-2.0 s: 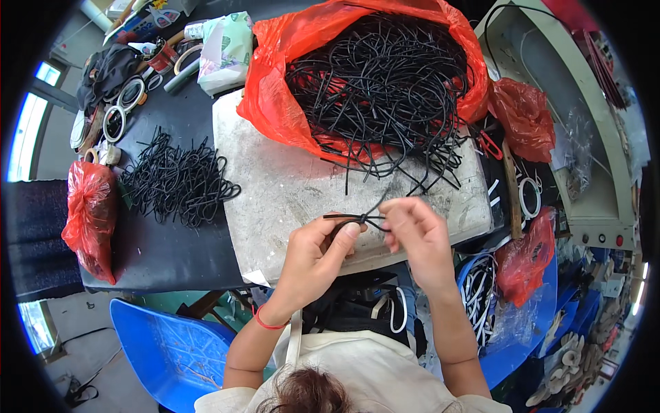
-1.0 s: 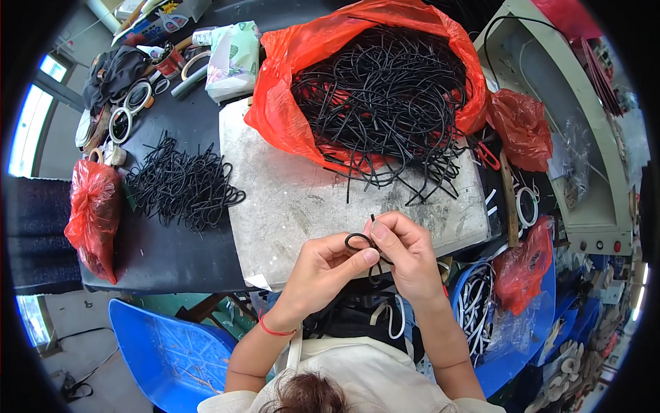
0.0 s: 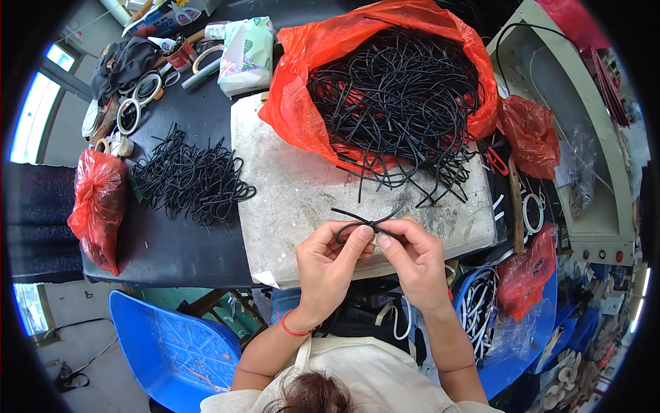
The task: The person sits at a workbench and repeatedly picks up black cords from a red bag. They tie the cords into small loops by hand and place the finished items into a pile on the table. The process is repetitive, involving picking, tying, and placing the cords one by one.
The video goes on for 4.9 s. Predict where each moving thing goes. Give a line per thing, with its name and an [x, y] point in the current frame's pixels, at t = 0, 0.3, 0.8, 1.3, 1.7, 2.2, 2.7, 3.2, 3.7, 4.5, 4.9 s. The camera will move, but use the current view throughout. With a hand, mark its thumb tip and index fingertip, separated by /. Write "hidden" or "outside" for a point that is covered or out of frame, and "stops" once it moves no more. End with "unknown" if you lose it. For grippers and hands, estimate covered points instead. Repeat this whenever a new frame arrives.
black cord: [371, 224] [369, 226] [307, 213] hidden hidden hidden hidden hidden hidden hidden hidden
black cord: hidden hidden hidden [388, 203] [385, 218] [403, 210] [372, 220] [347, 188] [331, 224] [350, 244] [349, 234]
left hand: [365, 232]/[365, 229] [362, 233]/[365, 228] [299, 216]/[301, 208] [363, 228]/[368, 210] [356, 215]/[365, 203] [371, 202]/[383, 184] [351, 227]/[362, 211] [339, 229]/[349, 224] [315, 214]/[325, 212] [342, 248]/[347, 243] [344, 242]/[351, 225]
right hand: [383, 239]/[376, 230] [390, 224]/[382, 224] [391, 216]/[392, 208] [406, 211]/[403, 194] [402, 223]/[398, 206] [416, 216]/[415, 199] [394, 226]/[388, 206] [378, 212]/[379, 197] [364, 241]/[358, 227] [387, 243]/[374, 230] [366, 255]/[359, 243]

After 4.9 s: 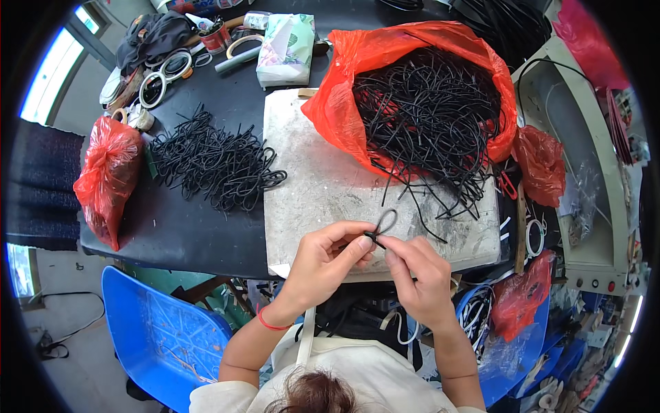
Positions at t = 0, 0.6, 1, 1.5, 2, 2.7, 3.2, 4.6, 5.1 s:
black cord: [374, 235] [382, 239] [379, 262] [383, 265] [384, 264] [381, 248] stops
left hand: [368, 243]/[375, 228] [373, 250]/[366, 226] [379, 272]/[377, 238] [377, 274]/[377, 263] [382, 270]/[382, 270] [373, 253]/[376, 252] [376, 249]/[379, 253] [384, 248]/[389, 243] [374, 247]/[380, 240]
right hand: [388, 257]/[384, 245] [383, 245]/[386, 242] [386, 239]/[389, 240] [390, 248]/[385, 247] [390, 249]/[393, 262] [390, 253]/[387, 249] [393, 252]/[386, 249] [399, 230]/[387, 226] [403, 222]/[389, 220]

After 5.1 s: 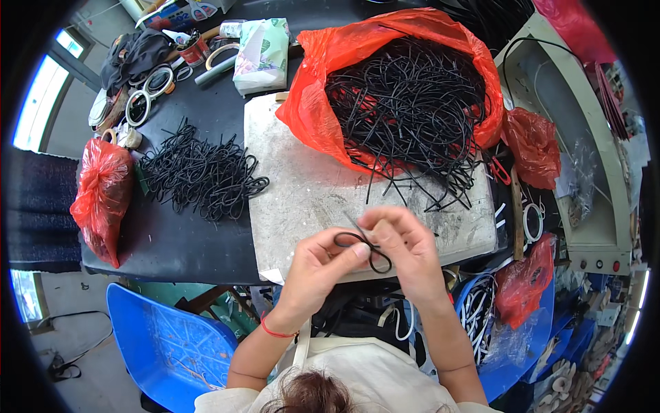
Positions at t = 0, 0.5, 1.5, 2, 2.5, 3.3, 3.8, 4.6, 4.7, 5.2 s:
black cord: [369, 247] [360, 235] hidden hidden hidden hidden hidden hidden hidden hidden
black cord: [404, 201] [404, 201] [381, 240] [383, 214] [341, 219] [344, 220] [352, 229] [354, 233] [352, 244] [372, 248]
left hand: [360, 247]/[366, 239] [352, 240]/[351, 240] [360, 249]/[367, 239] [351, 249]/[356, 245] [332, 216]/[343, 215] [341, 231]/[342, 223] [347, 238]/[352, 223] [350, 243]/[345, 236] [353, 250]/[348, 241] [367, 261]/[363, 243]
right hand: [387, 219]/[373, 218] [368, 244]/[365, 235] [415, 240]/[412, 226] [416, 198]/[422, 190] [361, 239]/[355, 224] [384, 243]/[377, 230] [370, 256]/[363, 243] [360, 242]/[367, 241] [361, 240]/[367, 231] [375, 220]/[374, 226]

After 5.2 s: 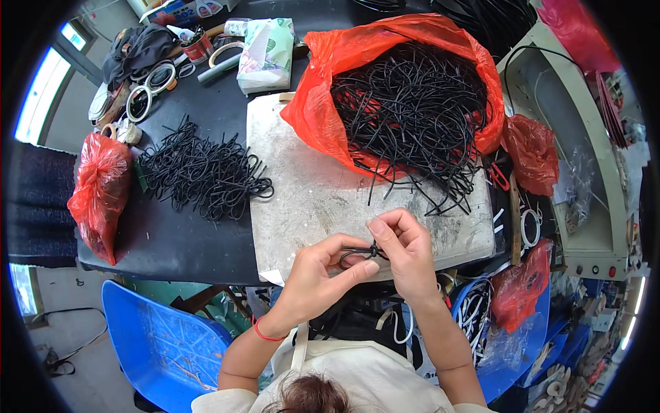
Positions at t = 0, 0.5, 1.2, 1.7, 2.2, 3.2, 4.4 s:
black cord: [372, 251] [380, 251] [366, 240] [377, 249] [371, 233] [356, 227] [373, 243]
left hand: [368, 263]/[364, 245] [377, 264]/[381, 256] [360, 246]/[364, 246] [375, 261]/[375, 258] [373, 242]/[376, 226] [350, 233]/[355, 225] [369, 250]/[374, 241]
right hand: [376, 223]/[375, 228] [383, 213]/[382, 219] [380, 252]/[371, 242] [381, 227]/[384, 243] [388, 219]/[383, 237] [385, 226]/[376, 216] [379, 228]/[384, 235]

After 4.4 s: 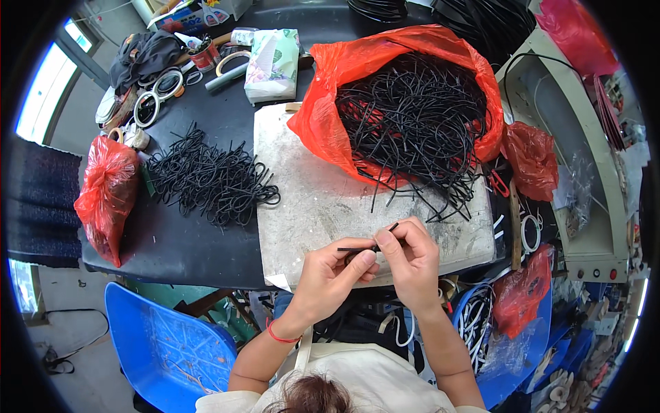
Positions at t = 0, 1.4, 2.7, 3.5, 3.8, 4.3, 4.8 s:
red plastic bag of black cords: [400, 107] [400, 107] [424, 70] [414, 76] [428, 63] [424, 88] [424, 88]
black cord: [374, 249] [360, 249] hidden hidden hidden hidden hidden
pile of tied black cord bows: [210, 179] [210, 179] [210, 179] [210, 179] [210, 179] [210, 179] [194, 181]
left hand: [370, 256]/[375, 247] [356, 256]/[359, 254] outside outside outside [161, 176]/[157, 161] [177, 183]/[148, 180]
right hand: [380, 234]/[385, 241] [365, 251]/[369, 251] [473, 75]/[477, 59] [455, 66]/[457, 42] [475, 60]/[474, 28] [438, 128]/[432, 94] [265, 205]/[244, 179]

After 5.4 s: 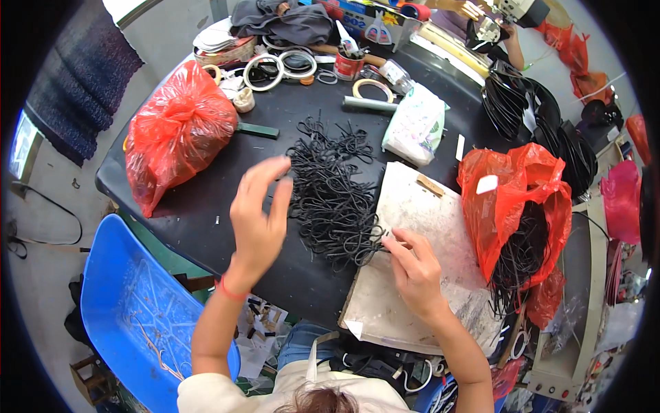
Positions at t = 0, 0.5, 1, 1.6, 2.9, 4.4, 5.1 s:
black cord bow: [375, 237] [341, 289] [327, 285] [238, 237] [217, 208] stops
left hand: [289, 186]/[289, 165] [347, 283]/[359, 267] [326, 281]/[341, 264] [241, 224]/[255, 218] [221, 199]/[200, 175] [253, 204]/[257, 183] [255, 224]/[254, 203]
right hand: [392, 255]/[387, 241] [369, 304]/[372, 277] [416, 277]/[417, 270] [374, 242]/[367, 230] [372, 190]/[367, 179] [281, 198]/[284, 208] [283, 237]/[278, 219]

